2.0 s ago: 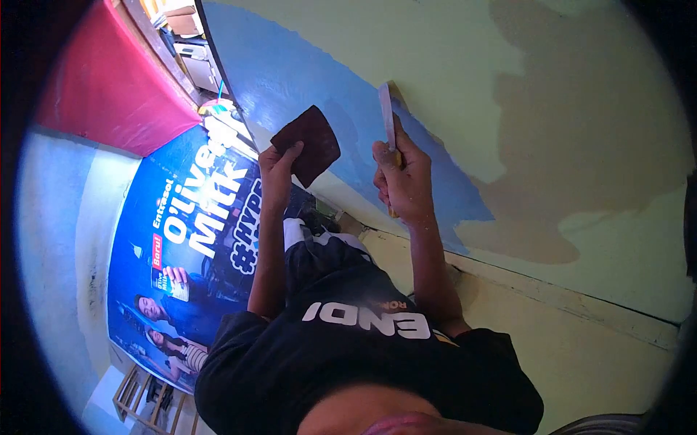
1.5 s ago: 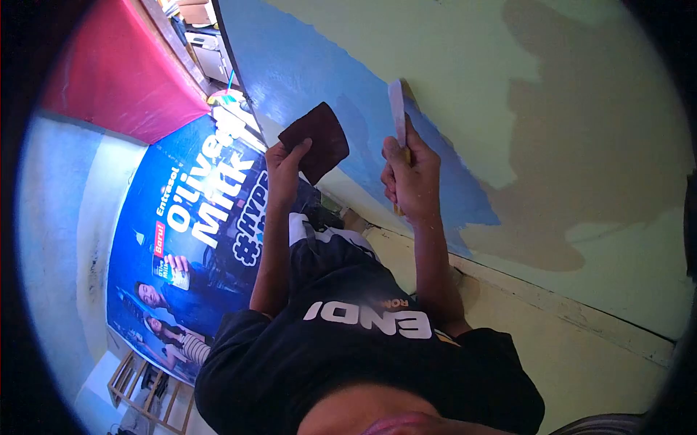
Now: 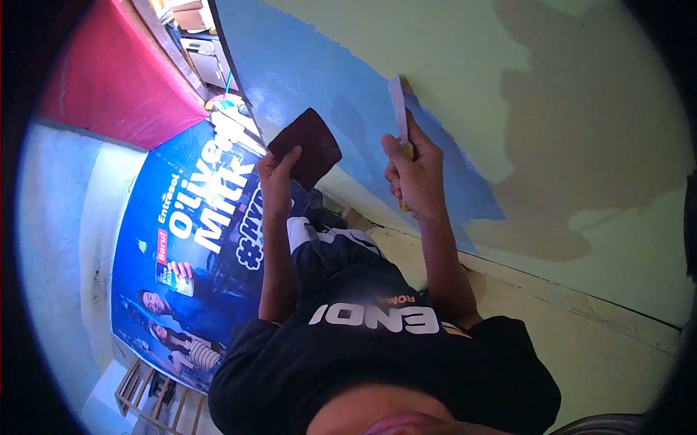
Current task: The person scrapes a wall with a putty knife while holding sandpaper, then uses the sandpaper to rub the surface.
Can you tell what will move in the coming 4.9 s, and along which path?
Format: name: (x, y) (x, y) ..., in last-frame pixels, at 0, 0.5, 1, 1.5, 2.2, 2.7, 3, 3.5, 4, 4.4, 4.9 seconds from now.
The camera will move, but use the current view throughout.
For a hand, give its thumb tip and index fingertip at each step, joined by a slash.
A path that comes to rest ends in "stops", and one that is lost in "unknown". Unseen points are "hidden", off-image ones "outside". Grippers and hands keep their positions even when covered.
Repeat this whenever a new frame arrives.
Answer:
putty knife with yellow handle: (402, 128) (406, 131) (401, 132) (392, 122) (373, 104) (364, 95) (347, 82) (359, 100) (328, 78) (314, 58) (298, 46)
left hand: (299, 149)/(302, 142) (294, 152)/(298, 143) (299, 151)/(302, 144) (304, 150)/(306, 142) (308, 154)/(312, 145) (303, 157)/(307, 148) (305, 156)/(309, 148) (295, 153)/(298, 145) (297, 151)/(300, 143) (283, 152)/(285, 147) (286, 156)/(288, 149)
right hand: (388, 145)/(403, 112) (386, 146)/(402, 115) (378, 140)/(398, 109) (373, 137)/(392, 107) (355, 116)/(371, 83) (343, 108)/(356, 81) (328, 99)/(342, 69) (342, 116)/(353, 88) (308, 91)/(326, 64) (295, 74)/(310, 48) (275, 61)/(291, 35)

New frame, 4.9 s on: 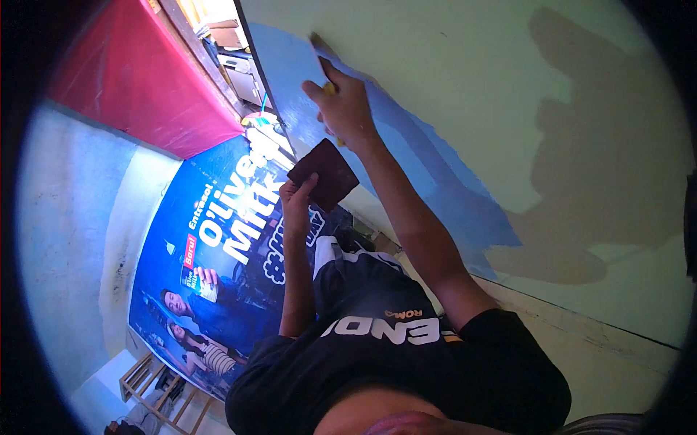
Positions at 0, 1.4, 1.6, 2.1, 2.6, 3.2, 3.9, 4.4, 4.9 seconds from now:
putty knife with yellow handle: (323, 76) (457, 186) (447, 175) (444, 166) (448, 172) (436, 154) (439, 162) (409, 139) (416, 255)
dark red sandpaper sheet: (323, 175) (362, 156) (347, 125) (344, 115) (343, 124) (328, 123) (329, 123) (333, 130) (455, 157)
left hand: (314, 177)/(316, 171) (356, 156)/(358, 149) (342, 127)/(342, 117) (341, 122)/(339, 111) (340, 128)/(341, 120) (326, 130)/(327, 120) (325, 126)/(327, 117) (329, 134)/(323, 122) (458, 176)/(452, 153)
right hand: (303, 90)/(318, 65) (442, 198)/(452, 167) (435, 191)/(446, 159) (432, 183)/(443, 154) (431, 185)/(443, 156) (419, 166)/(433, 134) (423, 172)/(433, 146) (394, 156)/(405, 131) (408, 267)/(411, 248)

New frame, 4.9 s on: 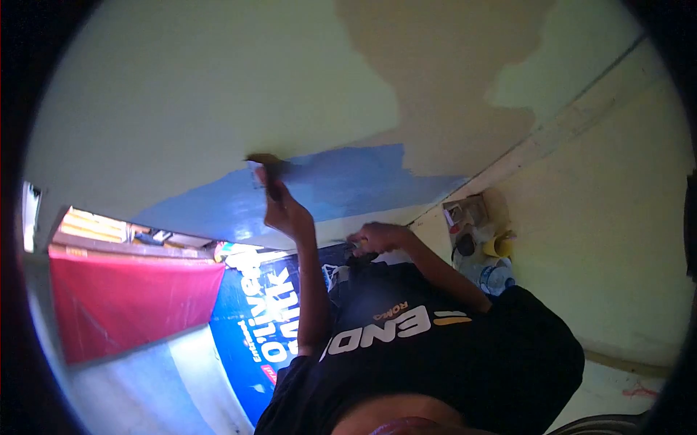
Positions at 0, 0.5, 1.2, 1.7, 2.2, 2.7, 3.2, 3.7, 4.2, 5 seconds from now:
putty knife with yellow handle: (354, 240) (406, 231) (425, 204) (410, 184) (410, 185) (412, 185) (410, 186) (410, 182) (409, 181) (403, 183)
dark red sandpaper sheet: (266, 174) (233, 174) (383, 196) (368, 200) (348, 202) (350, 205) (353, 208) (353, 212) (357, 216) (358, 217)
left hand: (279, 181)/(265, 173) (243, 180)/(223, 175) (378, 201)/(377, 189) (364, 204)/(360, 201) (347, 203)/(342, 205) (348, 208)/(345, 204) (351, 209)/(349, 205) (350, 217)/(348, 213) (356, 218)/(352, 214) (357, 219)/(354, 215)
right hand: (354, 255)/(349, 239) (405, 241)/(404, 238) (423, 207)/(419, 215) (407, 188)/(407, 206) (409, 186)/(404, 203) (410, 187)/(406, 203) (407, 186)/(405, 204) (407, 185)/(403, 202) (406, 182)/(404, 199) (400, 185)/(398, 202)

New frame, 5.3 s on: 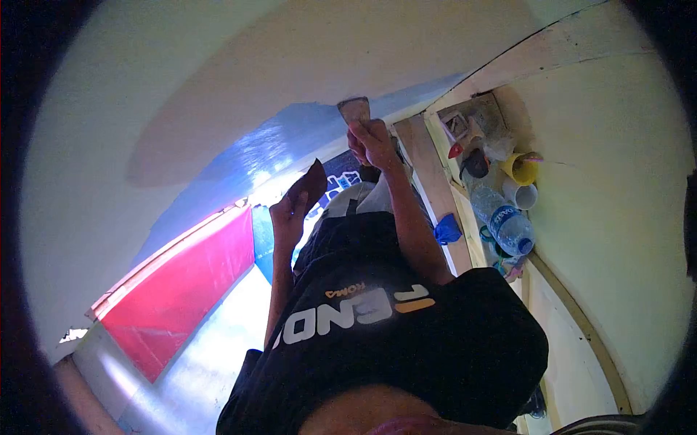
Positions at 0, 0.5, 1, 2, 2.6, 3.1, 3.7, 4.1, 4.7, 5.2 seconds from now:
putty knife with yellow handle: (356, 116) (353, 114) (355, 114) (373, 112) (369, 111) (359, 112) (361, 111) (362, 116) (362, 112) (360, 109)
dark red sandpaper sheet: (308, 186) (305, 188) (305, 188) (306, 192) (309, 193) (309, 191) (307, 193) (303, 191) (295, 190) (273, 209)
left hand: (304, 192)/(302, 182) (303, 193)/(300, 183) (302, 195)/(299, 186) (302, 197)/(299, 188) (304, 196)/(304, 190) (302, 195)/(302, 190) (301, 197)/(302, 195) (296, 193)/(298, 189) (291, 197)/(292, 192) (270, 216)/(270, 208)
right hand: (351, 119)/(356, 142) (349, 120)/(355, 142) (352, 121)/(357, 145) (369, 120)/(376, 143) (366, 117)/(376, 139) (357, 121)/(368, 144) (355, 120)/(362, 144) (356, 124)/(366, 147) (357, 126)/(368, 150) (354, 124)/(360, 145)

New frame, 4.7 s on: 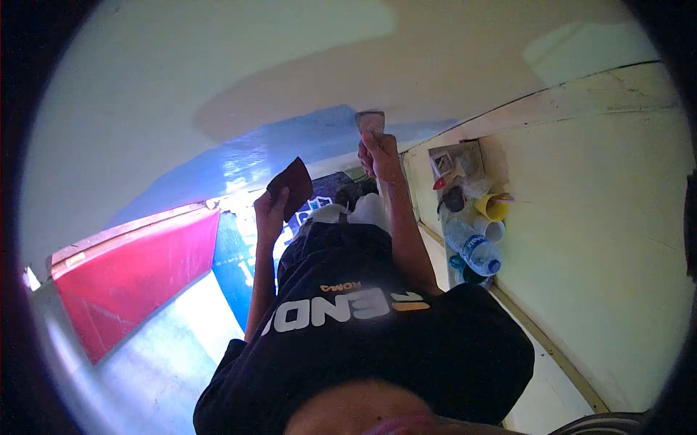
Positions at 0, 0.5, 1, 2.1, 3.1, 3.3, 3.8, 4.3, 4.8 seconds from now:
dark red sandpaper sheet: (291, 187) (265, 201) (251, 212) (264, 212) (274, 210) (272, 212) (277, 205) (279, 201) (279, 198)
left hand: (286, 192)/(286, 189) (262, 206)/(262, 200) (243, 215)/(243, 209) (254, 218)/(252, 210) (263, 214)/(264, 208) (263, 216)/(264, 210) (268, 210)/(267, 203) (269, 205)/(267, 198) (269, 201)/(268, 194)

